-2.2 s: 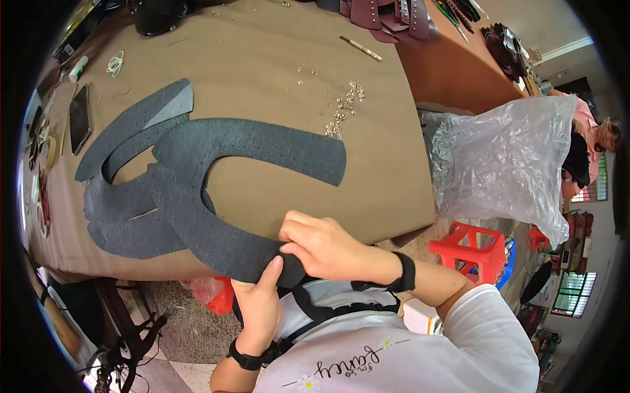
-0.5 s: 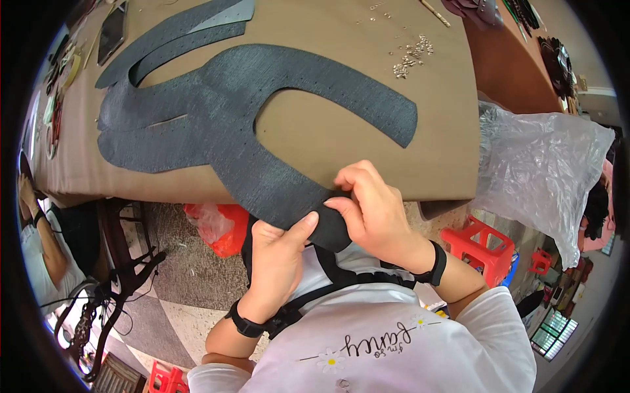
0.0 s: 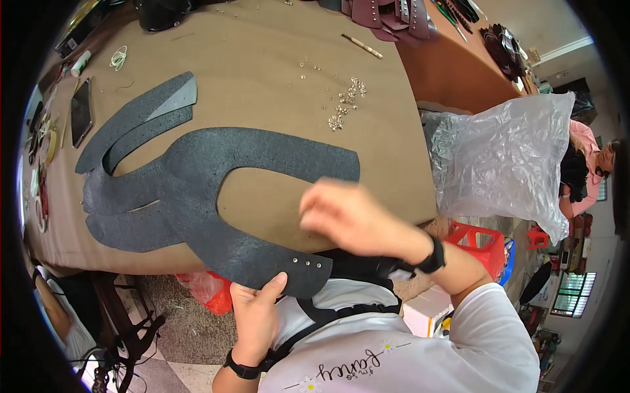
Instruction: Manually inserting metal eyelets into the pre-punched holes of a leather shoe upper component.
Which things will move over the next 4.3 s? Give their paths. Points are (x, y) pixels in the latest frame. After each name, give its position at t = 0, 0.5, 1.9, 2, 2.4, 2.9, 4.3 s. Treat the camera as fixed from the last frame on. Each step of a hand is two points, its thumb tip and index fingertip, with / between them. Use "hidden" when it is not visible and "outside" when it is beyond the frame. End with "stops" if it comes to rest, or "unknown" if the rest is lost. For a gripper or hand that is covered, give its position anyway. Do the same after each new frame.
dark U-shaped leather shoe upper: (192, 192) (194, 194) (200, 202) (200, 202) (201, 205) (209, 203) (207, 202)
small silver eyelet: (308, 262) (312, 261) (314, 258) (312, 255) (322, 266) hidden (330, 262)
small silver eyelet: (295, 259) (300, 258) (302, 258) (302, 256) (311, 265) hidden (320, 261)
small silver eyelet: hidden hidden (291, 258) (290, 255) (300, 263) hidden (309, 260)
left hand: (280, 274)/(274, 253) (269, 260)/(267, 239) (281, 270)/(266, 250) (280, 269)/(264, 249) (267, 266)/(259, 243) (285, 263)/(274, 243) (268, 263)/(265, 242)
right hand: (315, 212)/(315, 205) (339, 128)/(338, 126) (321, 201)/(323, 195) (332, 178)/(334, 173) (340, 124)/(342, 122) (306, 259)/(307, 257) (350, 123)/(352, 123)

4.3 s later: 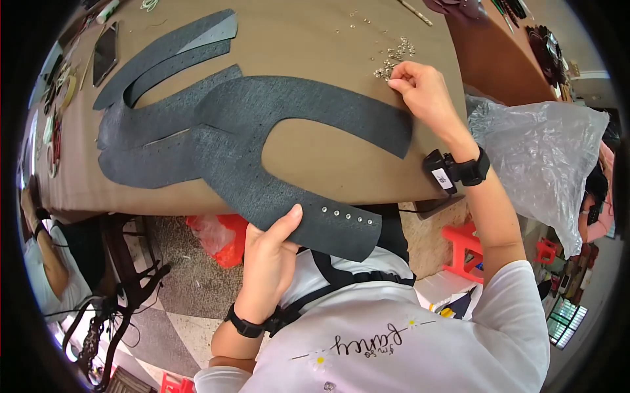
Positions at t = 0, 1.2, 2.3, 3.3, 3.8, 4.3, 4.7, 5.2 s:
dark U-shaped leather shoe upper: (234, 138) (246, 148) (236, 146) (244, 153) (245, 149) stops
small silver eyelet: (337, 213) hidden hidden (341, 238) hidden hidden hidden hidden
small silver eyelet: (324, 209) hidden hidden (331, 232) hidden hidden hidden hidden
small silver eyelet: (388, 80) hidden hidden hidden hidden (316, 219) (317, 217) (312, 214)
left hand: (292, 211)/(291, 189) (303, 212)/(312, 199) (304, 216)/(305, 205) (310, 227)/(315, 212) (308, 226)/(309, 211) (301, 217)/(304, 205) (301, 217)/(306, 210) (307, 219)/(304, 212)
right hand: (394, 82)/(396, 83) (336, 227)/(327, 209) (340, 240)/(319, 215) (330, 223)/(330, 209) (328, 223)/(325, 222) (329, 219)/(329, 218) (330, 218)/(329, 217) (327, 216)/(325, 214)

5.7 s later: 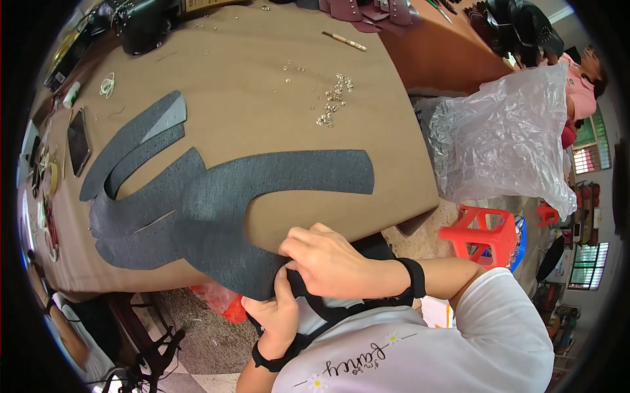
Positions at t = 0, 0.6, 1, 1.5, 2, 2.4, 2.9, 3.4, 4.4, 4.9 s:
dark U-shaped leather shoe upper: (217, 221) (212, 212) (214, 217) (224, 222) (229, 222) (235, 228) (233, 240) (232, 230) (244, 234) (246, 240)
small silver eyelet: hidden (328, 276) (328, 265) (353, 263) hidden hidden hidden (351, 253) hidden hidden
small silver eyelet: hidden (316, 274) (320, 266) (342, 263) hidden hidden hidden (345, 255) hidden hidden
small silver eyelet: hidden (305, 271) (312, 266) (332, 263) hidden hidden hidden (338, 256) hidden hidden
small silver eyelet: hidden (293, 267) (304, 265) (320, 263) hidden hidden hidden (330, 258) hidden hidden
small silver eyelet: (288, 265) (282, 262) (292, 264) (307, 261) hidden hidden hidden (320, 259) hidden hidden
left hand: (281, 271)/(280, 262) (280, 269)/(263, 255) (262, 273)/(259, 257) (286, 273)/(285, 255) (296, 267)/(297, 252) (301, 273)/(302, 261) (300, 284)/(279, 263) (288, 275)/(292, 259) (298, 270)/(303, 259) (298, 278)/(292, 261)
right hand: (296, 266)/(290, 258) (339, 134)/(338, 130) (337, 123)/(338, 120) (331, 120)/(330, 117) (319, 256)/(321, 256) (313, 261)/(315, 260) (309, 267)/(314, 262) (340, 115)/(340, 118) (314, 262)/(318, 260) (309, 263)/(311, 256)

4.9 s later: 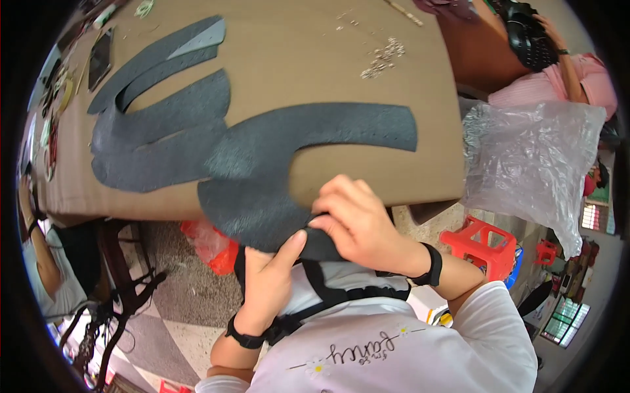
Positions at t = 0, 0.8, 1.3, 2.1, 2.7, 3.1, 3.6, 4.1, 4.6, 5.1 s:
dark U-shaped leather shoe upper: (256, 180) (251, 172) (255, 174) (263, 175) (249, 167) (254, 170) (258, 174) (263, 173) (264, 181) (259, 176)
left hand: (302, 234)/(300, 214) (295, 230)/(293, 209) (299, 227)/(302, 212) (302, 232)/(303, 217) (278, 222)/(283, 206) (268, 208)/(279, 196) (284, 219)/(293, 203) (289, 221)/(286, 199) (286, 225)/(271, 196) (281, 223)/(265, 197)
right hand: (318, 221)/(323, 213) (377, 83)/(379, 80) (367, 168)/(369, 164) (312, 218)/(320, 209) (378, 97)/(381, 94) (376, 78)/(380, 78) (314, 219)/(317, 213) (310, 215)/(314, 211) (296, 213)/(304, 206) (293, 213)/(304, 209)

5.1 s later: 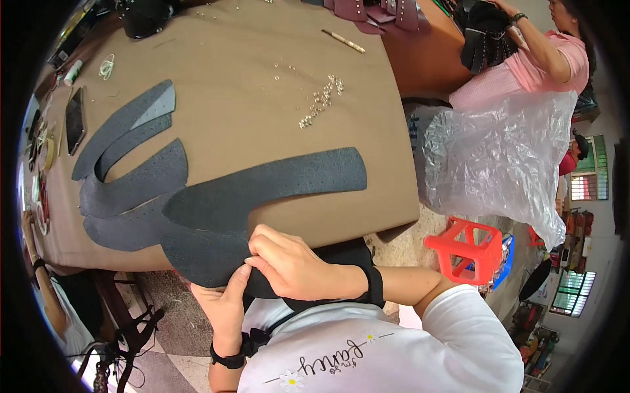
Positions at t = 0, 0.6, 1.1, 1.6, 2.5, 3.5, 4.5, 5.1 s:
dark U-shaped leather shoe upper: (222, 232) (230, 230) (224, 216) (224, 223) (236, 223) (237, 219) (244, 219) (250, 227)
small silver eyelet: hidden hidden (267, 258) (271, 259) hidden (277, 267) hidden hidden
small silver eyelet: hidden hidden (256, 253) (259, 253) hidden (266, 262) stops
left hand: (247, 269)/(230, 249) (248, 262)/(237, 249) (241, 257)/(242, 240) (240, 255)/(248, 243) (253, 264)/(256, 254) (253, 263)/(249, 239) (248, 245)/(255, 229) (248, 249)/(251, 235)
right hand: (254, 260)/(262, 256) (257, 261)/(260, 255) (332, 105)/(332, 103) (337, 100)/(338, 97) (269, 253)/(269, 252) (321, 166)/(319, 165) (303, 207)/(305, 202) (272, 244)/(275, 244)

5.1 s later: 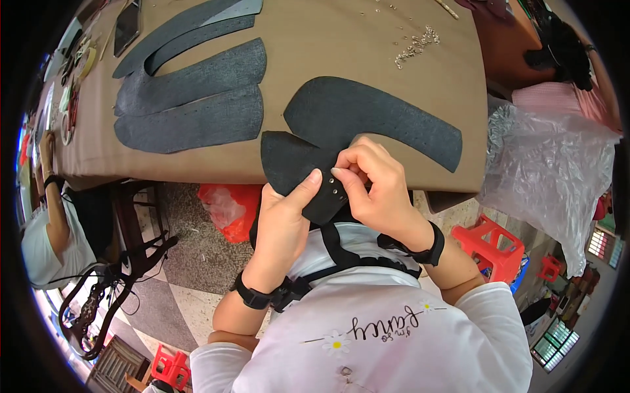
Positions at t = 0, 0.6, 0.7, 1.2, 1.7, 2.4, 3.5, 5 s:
dark U-shaped leather shoe upper: (323, 147) (311, 147) (306, 148) (317, 149) (314, 149) (314, 145) (316, 161) (319, 158)
left hand: (315, 170)/(321, 156) (309, 175)/(310, 155) (314, 177)/(312, 156) (321, 179)/(315, 161) (319, 177)/(315, 160) (317, 169)/(314, 157) (317, 182)/(318, 175) (318, 173)/(314, 171)

